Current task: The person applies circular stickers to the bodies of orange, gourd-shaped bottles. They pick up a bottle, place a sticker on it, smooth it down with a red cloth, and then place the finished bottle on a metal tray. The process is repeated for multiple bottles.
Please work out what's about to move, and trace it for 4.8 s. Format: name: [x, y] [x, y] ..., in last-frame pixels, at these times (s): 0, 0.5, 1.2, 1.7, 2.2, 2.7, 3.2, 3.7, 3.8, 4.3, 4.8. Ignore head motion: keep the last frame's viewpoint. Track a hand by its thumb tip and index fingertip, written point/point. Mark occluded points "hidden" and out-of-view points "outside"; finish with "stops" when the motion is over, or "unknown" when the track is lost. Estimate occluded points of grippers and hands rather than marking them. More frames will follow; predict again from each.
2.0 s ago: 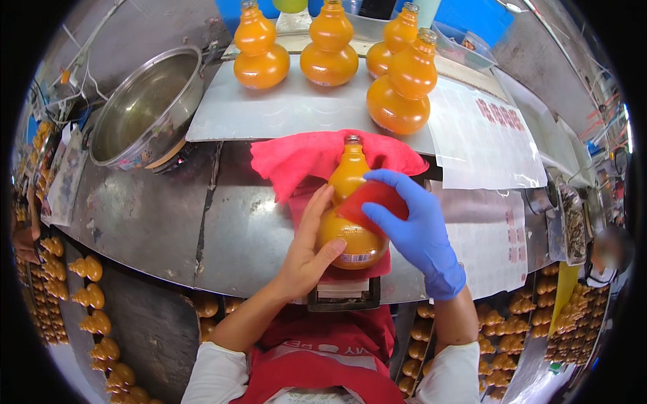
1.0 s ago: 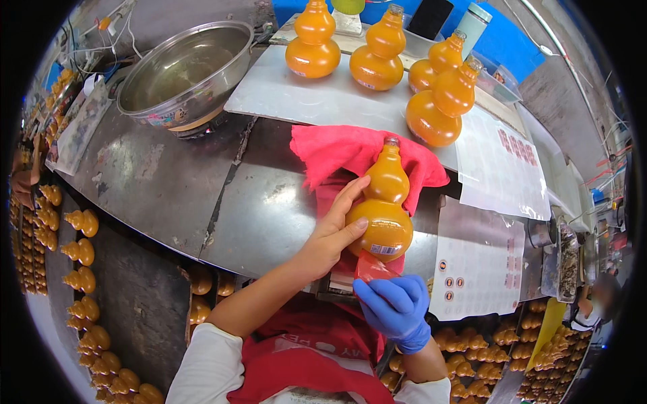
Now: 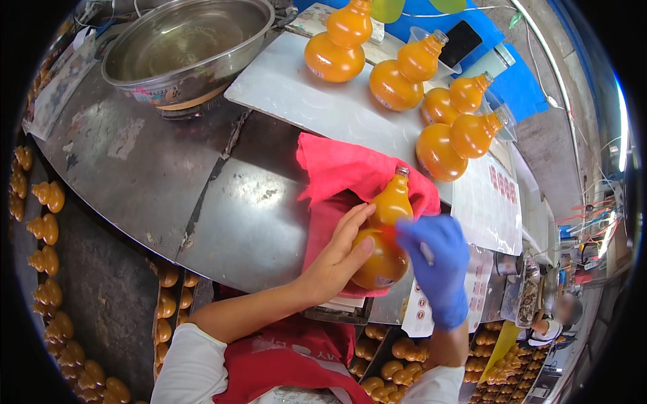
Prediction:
orange gourd-shaped bottle: [383, 238] [389, 249] [400, 113] [358, 85] [344, 88] [355, 88] stops
orange gourd-shaped bottle: hidden hidden hidden outside [115, 395] [98, 355] outside [187, 35] [186, 34] [204, 26] [208, 27]
red squeegee card: [386, 236] [442, 297] [469, 155] [416, 79] [412, 127] [447, 224] [465, 329] [455, 325] [453, 325] [443, 321] [441, 324]
left hand: [367, 240]/[370, 205] [384, 259]/[384, 210] [226, 237]/[224, 215] [82, 317]/[73, 315] [105, 396]/[106, 403] [73, 338]/[78, 347] outside [193, 6]/[183, 8] [191, 11]/[181, 13] [184, 47]/[193, 46] [177, 53]/[180, 53]
right hand: [401, 244]/[399, 224] [454, 290]/[462, 272] [488, 95]/[483, 97] [402, 29]/[406, 29] [403, 61]/[403, 52] [454, 167]/[452, 156] [481, 288]/[477, 278] [458, 285]/[450, 276] [453, 281]/[446, 272] [445, 286]/[437, 277] [448, 288]/[443, 281]

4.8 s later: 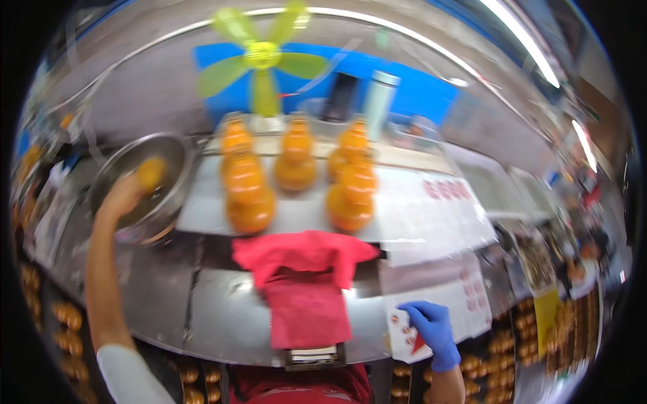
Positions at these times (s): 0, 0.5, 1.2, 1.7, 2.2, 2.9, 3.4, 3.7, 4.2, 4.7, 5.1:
orange gourd-shaped bottle: [151, 175] [151, 170] [214, 231] [342, 316] [319, 300] [315, 300] stops
red squeegee card: [418, 342] [478, 326] [448, 352] [473, 348] [473, 343] [384, 326] [349, 304] [346, 304] [345, 306] [344, 309] [343, 312]
round logo sticker: hidden hidden [486, 323] [486, 323] [454, 324] [360, 316] [324, 287] [323, 287] stops
left hand: [138, 195]/[140, 194] [127, 180]/[127, 178] unknown
right hand: [409, 311]/[403, 307] [496, 303]/[491, 297] [462, 335]/[463, 320] [485, 328]/[483, 333] [490, 329]/[489, 332] [364, 309]/[367, 306] [330, 282]/[332, 280] [331, 278]/[333, 273] [325, 280]/[331, 275] [323, 283]/[332, 275] [323, 285]/[331, 274]

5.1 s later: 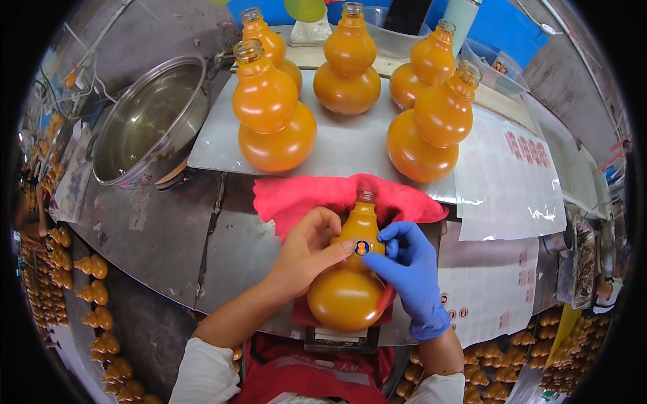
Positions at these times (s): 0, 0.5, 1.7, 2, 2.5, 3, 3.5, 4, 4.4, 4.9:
red squeegee card: [386, 297] [392, 285] [405, 287] [395, 289] [398, 288] [402, 245] [362, 243] [372, 279] [397, 237] [381, 268]
left hand: [351, 243]/[336, 231] [354, 236]/[341, 230] [347, 228]/[340, 227] [359, 243]/[345, 226] [357, 248]/[342, 230] [364, 263]/[344, 230] [364, 276]/[343, 226] [359, 294]/[366, 233] [345, 309]/[356, 244] [346, 309]/[356, 254]
right hand: [367, 255]/[381, 239] [372, 240]/[382, 237] [388, 237]/[387, 233] [375, 246]/[385, 235] [382, 244]/[390, 237] [403, 242]/[408, 208] [382, 259]/[371, 245] [394, 293]/[382, 285] [397, 231]/[401, 204] [400, 288]/[388, 282]

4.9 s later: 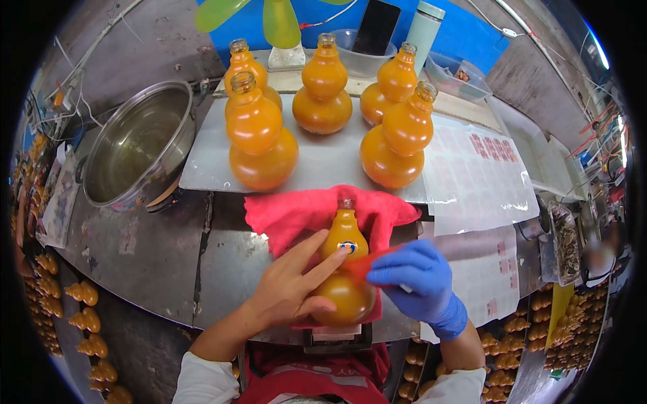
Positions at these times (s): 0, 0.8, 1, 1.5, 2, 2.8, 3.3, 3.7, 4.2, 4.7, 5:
red squeegee card: [365, 265] [347, 265] [361, 266] [479, 289] [505, 177] [508, 178] [509, 174] [529, 181] [418, 378] [374, 346] [375, 339]
clear label with red characters: [508, 150] [508, 150] [508, 150] [508, 150] [508, 150] [510, 151] [511, 149] [495, 192] [362, 364] [342, 315] [344, 309]
left hand: [339, 306]/[342, 255] [337, 307]/[336, 250] [340, 309]/[346, 254] [293, 291]/[304, 260] [276, 274]/[272, 243] [284, 266]/[283, 253] [287, 269]/[284, 257] [289, 271]/[290, 255] [301, 346]/[316, 309] [323, 303]/[316, 302] [321, 300]/[313, 298]
right hand: [384, 282]/[373, 275] [369, 293]/[354, 282] [377, 287]/[368, 279] [486, 256]/[476, 260] [506, 160]/[516, 163] [512, 157]/[518, 162] [515, 156]/[517, 158] [531, 152]/[532, 155] [393, 333]/[395, 332] [366, 305]/[370, 305] [365, 302]/[370, 304]

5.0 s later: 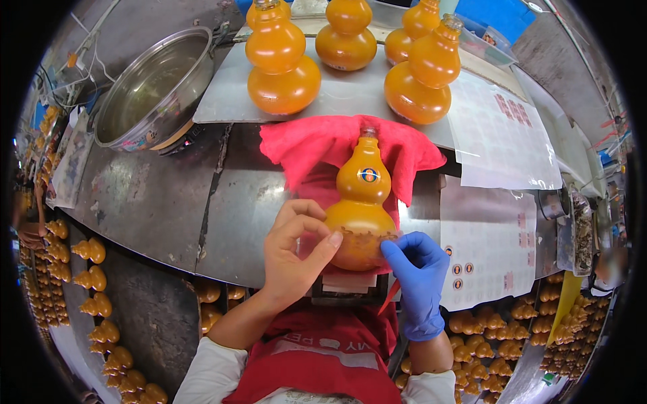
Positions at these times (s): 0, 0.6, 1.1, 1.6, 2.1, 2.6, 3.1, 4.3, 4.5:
red squeegee card: [392, 291] [389, 285] [395, 273] [389, 283] [386, 282] [400, 275] [393, 253] [351, 272] [349, 265]
clear label with red characters: [362, 245] [362, 240] [359, 240] [354, 245] [355, 247] [362, 240] [360, 237] [353, 238] [351, 236]
left hand: [337, 239]/[328, 236] [342, 227]/[339, 197] [333, 215]/[340, 186] [339, 245]/[357, 217] [338, 244]/[358, 214] [331, 247]/[347, 211] [340, 235]/[339, 188] [337, 232]/[339, 177] [332, 226]/[337, 178]
right hand: [384, 246]/[390, 249] [380, 238]/[396, 226] [391, 223]/[398, 211] [372, 256]/[385, 217] [378, 246]/[389, 212] [409, 234]/[413, 213] [391, 250]/[405, 225] [353, 300]/[333, 292] [347, 296]/[330, 289]

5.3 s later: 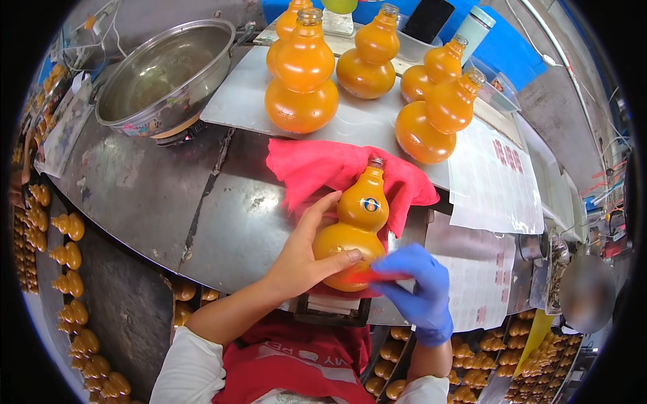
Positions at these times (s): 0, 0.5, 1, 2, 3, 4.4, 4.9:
orange gourd-shaped bottle: [354, 235] [355, 235] [355, 236] [358, 235] [352, 233] [354, 233] [338, 229]
red squeegee card: [374, 276] [389, 230] [385, 224] [349, 216] [399, 233] [365, 290] [487, 314]
left hand: [354, 253]/[338, 198] [342, 246]/[341, 199] [338, 252]/[341, 200] [340, 286]/[328, 208] [314, 281]/[352, 252] [339, 280]/[319, 222] [321, 277]/[311, 221]
right hand: [376, 282]/[383, 252] [390, 236]/[403, 204] [379, 234]/[390, 203] [360, 238]/[348, 211] [400, 237]/[413, 214] [348, 316]/[357, 315] [503, 298]/[504, 297]

